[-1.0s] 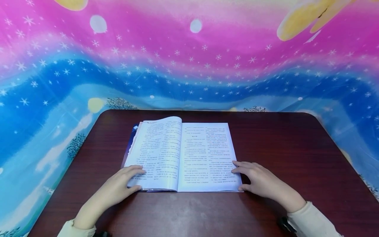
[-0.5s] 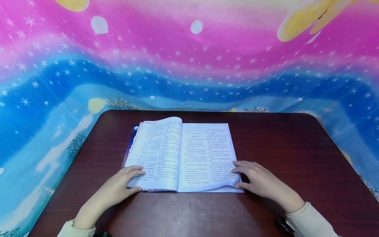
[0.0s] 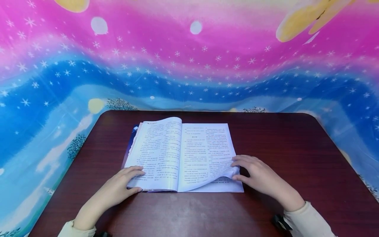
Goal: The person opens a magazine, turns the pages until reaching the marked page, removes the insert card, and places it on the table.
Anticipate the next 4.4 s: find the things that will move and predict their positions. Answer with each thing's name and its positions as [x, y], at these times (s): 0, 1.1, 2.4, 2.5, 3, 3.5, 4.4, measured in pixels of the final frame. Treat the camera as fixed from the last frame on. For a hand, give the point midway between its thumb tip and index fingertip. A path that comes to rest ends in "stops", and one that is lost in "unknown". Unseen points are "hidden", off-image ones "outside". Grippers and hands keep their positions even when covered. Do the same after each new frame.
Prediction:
left hand: [145, 182] [181, 176] [196, 159] [192, 158] [163, 156] [145, 157] [133, 170]
right hand: [234, 173] [220, 162] [209, 155] [211, 156] [222, 165] [232, 173] [239, 182]

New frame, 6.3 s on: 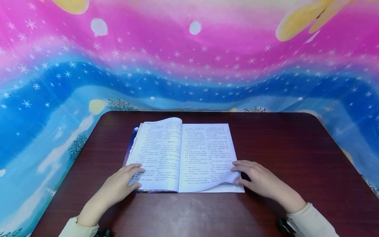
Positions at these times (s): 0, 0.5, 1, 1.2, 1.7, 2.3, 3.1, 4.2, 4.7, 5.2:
left hand: [144, 179] [145, 175] [169, 163] [183, 162] [208, 164] [204, 158] [167, 153] [134, 166] [129, 170] [129, 177]
right hand: [236, 177] [234, 170] [227, 164] [223, 161] [216, 159] [211, 156] [224, 162] [236, 180] stops

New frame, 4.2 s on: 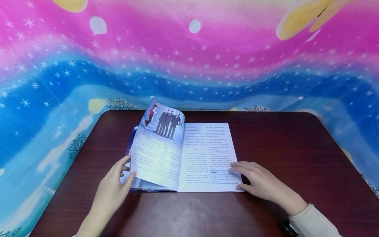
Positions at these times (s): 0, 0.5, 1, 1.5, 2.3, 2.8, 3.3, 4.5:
left hand: [133, 165] [128, 170] [129, 176] [132, 177] [134, 177] [135, 178] [142, 173] [204, 162]
right hand: [235, 179] [237, 181] [237, 181] [237, 182] [236, 180] [233, 173] [226, 162] [209, 156]

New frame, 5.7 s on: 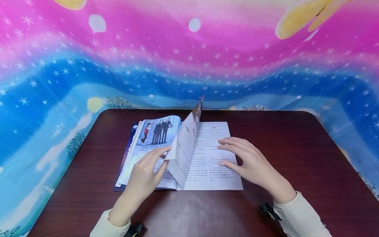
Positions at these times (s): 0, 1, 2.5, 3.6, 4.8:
left hand: [171, 155] [137, 163] [141, 176] [143, 177] [192, 164]
right hand: [221, 157] [234, 173] [236, 179] [231, 170] [211, 153]

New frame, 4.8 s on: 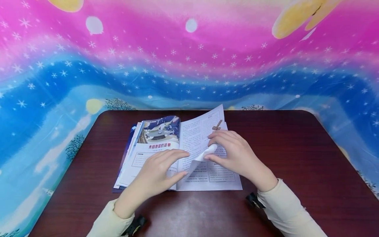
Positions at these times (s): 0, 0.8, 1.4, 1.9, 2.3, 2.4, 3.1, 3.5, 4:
left hand: [190, 164] [200, 158] [178, 153] [155, 154] [146, 157] [142, 159] [129, 166] [128, 175] [136, 174]
right hand: [209, 153] [206, 152] [212, 150] [220, 163] [226, 170] [228, 172] [234, 178] stops

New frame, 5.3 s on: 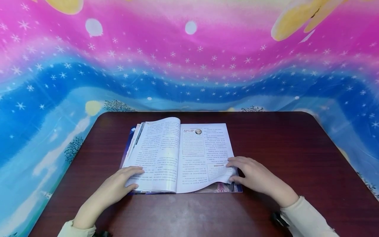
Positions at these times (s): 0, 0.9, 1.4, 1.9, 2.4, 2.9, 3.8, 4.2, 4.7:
left hand: [142, 179] [144, 174] [166, 167] [191, 163] [194, 159] [176, 156] [140, 162] [132, 165] [125, 166]
right hand: [230, 174] [221, 160] [213, 156] [204, 153] [200, 153] [205, 150] [224, 170] [230, 178] [233, 181]

